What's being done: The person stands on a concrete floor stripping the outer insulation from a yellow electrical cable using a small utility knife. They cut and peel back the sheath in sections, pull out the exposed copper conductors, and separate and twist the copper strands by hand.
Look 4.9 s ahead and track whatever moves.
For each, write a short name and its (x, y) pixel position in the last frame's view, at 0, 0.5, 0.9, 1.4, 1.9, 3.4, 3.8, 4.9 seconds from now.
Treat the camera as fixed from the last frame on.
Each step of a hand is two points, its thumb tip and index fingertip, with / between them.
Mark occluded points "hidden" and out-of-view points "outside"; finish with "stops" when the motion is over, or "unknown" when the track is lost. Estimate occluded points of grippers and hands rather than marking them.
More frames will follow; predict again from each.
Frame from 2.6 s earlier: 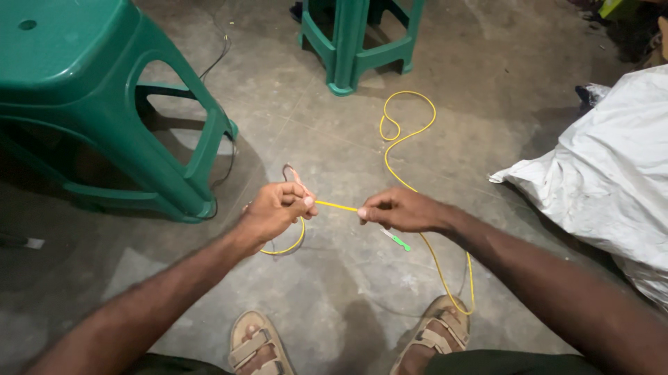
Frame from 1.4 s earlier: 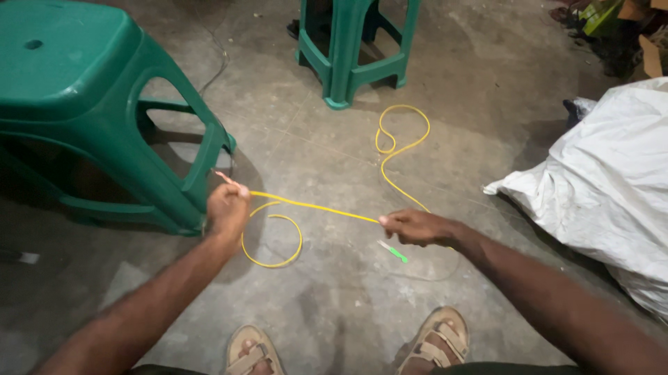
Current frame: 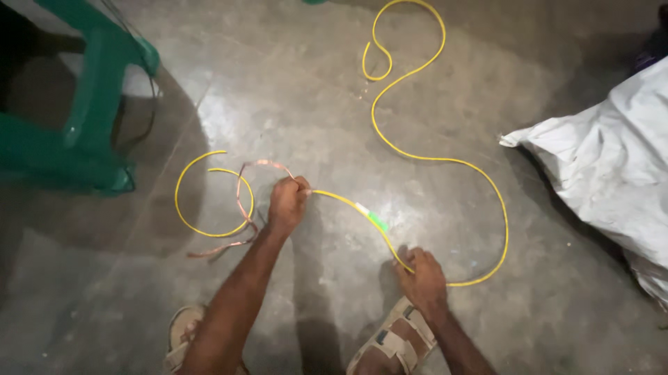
long yellow cable with bare copper end: (459, 161) (458, 160) (450, 157) (448, 157) (443, 156) (437, 155) stops
small green-handled knife: (374, 219) (375, 207) (368, 217) (347, 213) (335, 213) (330, 204) (329, 202) (325, 206)
left hand: (310, 191)/(305, 193) (308, 194)/(301, 192) (309, 186)/(299, 181) (313, 184)/(301, 178) (314, 184)/(304, 179) (315, 181)/(306, 173) stops
right hand: (398, 263)/(407, 259) (375, 214)/(379, 203) (365, 221)/(373, 220) (342, 220)/(346, 199) (326, 209)/(328, 200) (317, 199)/(319, 193) (316, 197)/(315, 189) (317, 204)/(311, 193)

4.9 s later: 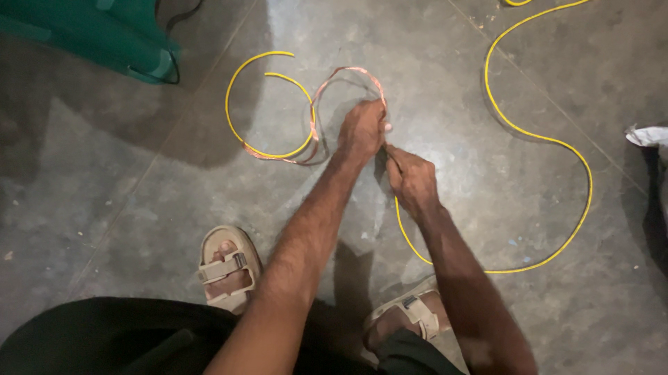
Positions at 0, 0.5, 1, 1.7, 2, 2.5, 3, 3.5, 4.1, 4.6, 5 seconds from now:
long yellow cable with bare copper end: (558, 142) (558, 140) (559, 139) (559, 141) (561, 140) (560, 140) (560, 141) (565, 142) (597, 211) (386, 354) (338, 348)
small green-handled knife: (396, 162) (396, 164) (394, 165) (396, 169) (396, 164) (395, 164) (395, 169) (430, 183) (446, 208) (463, 235) (463, 235)
left hand: (386, 125)/(381, 115) (383, 121)/(380, 113) (383, 124)/(381, 115) (387, 122)/(385, 111) (386, 123)/(381, 113) (387, 123)/(384, 110) (386, 122)/(381, 114) (389, 114)/(382, 108) (438, 145)/(425, 136) (320, 298)/(366, 223) (278, 248)/(315, 239)
right hand: (391, 160)/(387, 145) (390, 161)/(387, 146) (390, 163)/(387, 148) (388, 164)/(390, 151) (388, 154)/(390, 143) (387, 156)/(386, 142) (387, 162)/(385, 148) (422, 175)/(429, 166) (430, 203)/(440, 173) (400, 261)/(372, 238) (328, 285)/(305, 251)

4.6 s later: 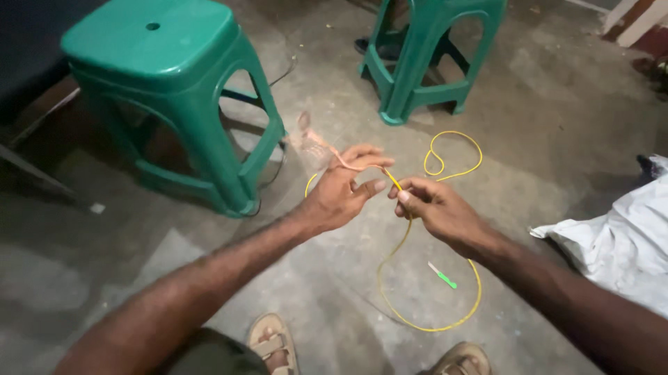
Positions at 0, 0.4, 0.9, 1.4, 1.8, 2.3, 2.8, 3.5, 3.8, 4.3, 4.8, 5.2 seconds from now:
long yellow cable with bare copper end: (405, 237) (386, 261) (405, 233) (402, 239) (397, 254) (406, 260) (404, 257) (409, 242) (415, 247) (421, 243) (416, 250) (414, 252)
left hand: (382, 185)/(389, 163) (365, 190)/(371, 204) (358, 167)/(381, 169) (391, 194)/(404, 204) (392, 203)/(398, 206) (398, 216)/(400, 223) (404, 244)/(405, 243) (392, 185)/(400, 187) (386, 184)/(387, 168) (376, 191)/(369, 189) (374, 194)/(377, 186) (367, 200)/(365, 201)
right hand: (400, 195)/(391, 201) (379, 211)/(366, 216) (394, 174)/(382, 183) (392, 184)/(385, 186) (385, 189)/(373, 201) (390, 218)/(384, 226) (389, 193)/(382, 214) (417, 176)/(395, 193) (412, 184)/(394, 192) (410, 187)/(395, 195) (395, 209)/(382, 216) (388, 207)/(386, 209)

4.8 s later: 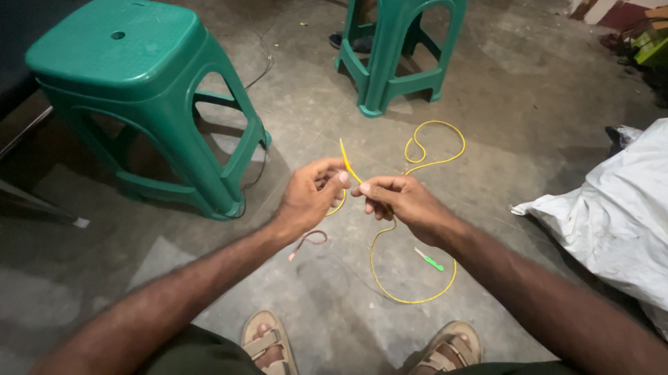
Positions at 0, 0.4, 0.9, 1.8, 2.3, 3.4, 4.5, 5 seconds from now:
long yellow cable with bare copper end: (390, 228) (388, 230) (396, 244) (388, 247) (384, 235) (387, 242) (398, 245) (398, 246)
left hand: (345, 177)/(349, 170) (339, 183)/(338, 185) (336, 186)/(338, 191) (317, 193)/(316, 191) (335, 175)/(345, 178) (335, 187)/(331, 188) (331, 190)/(324, 193) (336, 191)/(330, 197)
right hand: (366, 190)/(356, 198) (359, 188)/(358, 191) (357, 185)/(355, 194) (351, 192)/(348, 201) (357, 182)/(353, 192) (355, 190)/(354, 201) stops

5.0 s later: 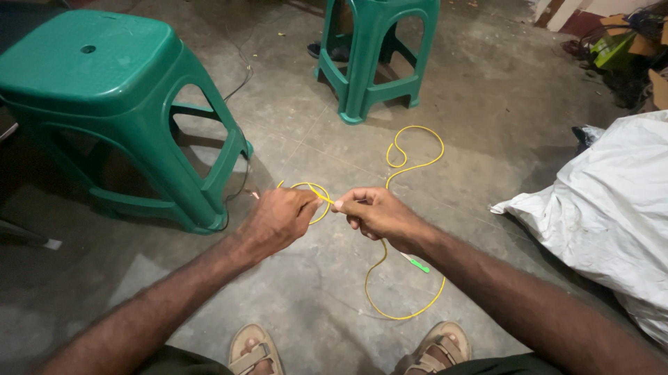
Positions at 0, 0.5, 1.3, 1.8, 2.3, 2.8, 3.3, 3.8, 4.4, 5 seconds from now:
long yellow cable with bare copper end: (383, 255) (382, 255) (383, 258) (364, 209) (408, 253) (424, 239) (446, 226) (483, 269) (509, 256) (494, 243)
left hand: (318, 202)/(313, 209) (318, 199)/(309, 206) (311, 192)/(308, 196) (278, 221)/(271, 227) (252, 250)/(249, 249) (233, 241)/(229, 242) (229, 250)/(225, 249) (236, 211)/(229, 220) (340, 249)/(336, 249) (342, 244)/(344, 244)
right hand: (337, 205)/(340, 215) (337, 205)/(338, 214) (333, 207)/(339, 221) (383, 217)/(390, 215) (448, 254)/(443, 248) (476, 239)/(477, 235) (519, 222)/(538, 208) (540, 291)/(542, 277) (436, 277)/(432, 267) (418, 262)/(419, 262)

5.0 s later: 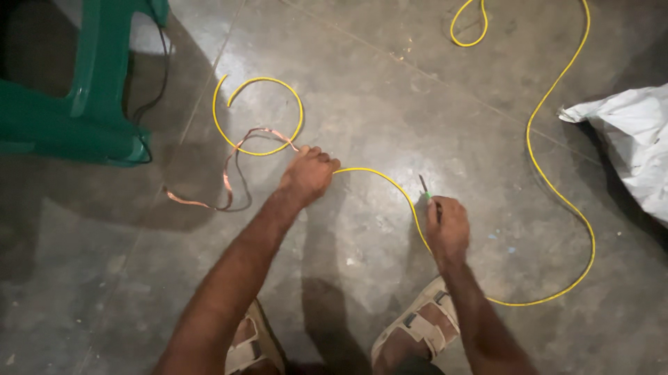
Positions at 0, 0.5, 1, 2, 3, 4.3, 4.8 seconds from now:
small green-handled knife: (427, 194) (414, 228) (398, 197) (371, 237) (343, 181) (335, 176) (337, 179)
left hand: (327, 173)/(329, 172) (330, 164)/(327, 168) (315, 169)/(316, 170) (309, 167)/(312, 171) (321, 156)/(324, 158) stops
right hand: (432, 204)/(434, 201) (414, 240)/(414, 237) (395, 204)/(404, 186) (362, 231)/(363, 225) (335, 179)/(335, 172) (336, 186)/(330, 176) (340, 188)/(331, 174)

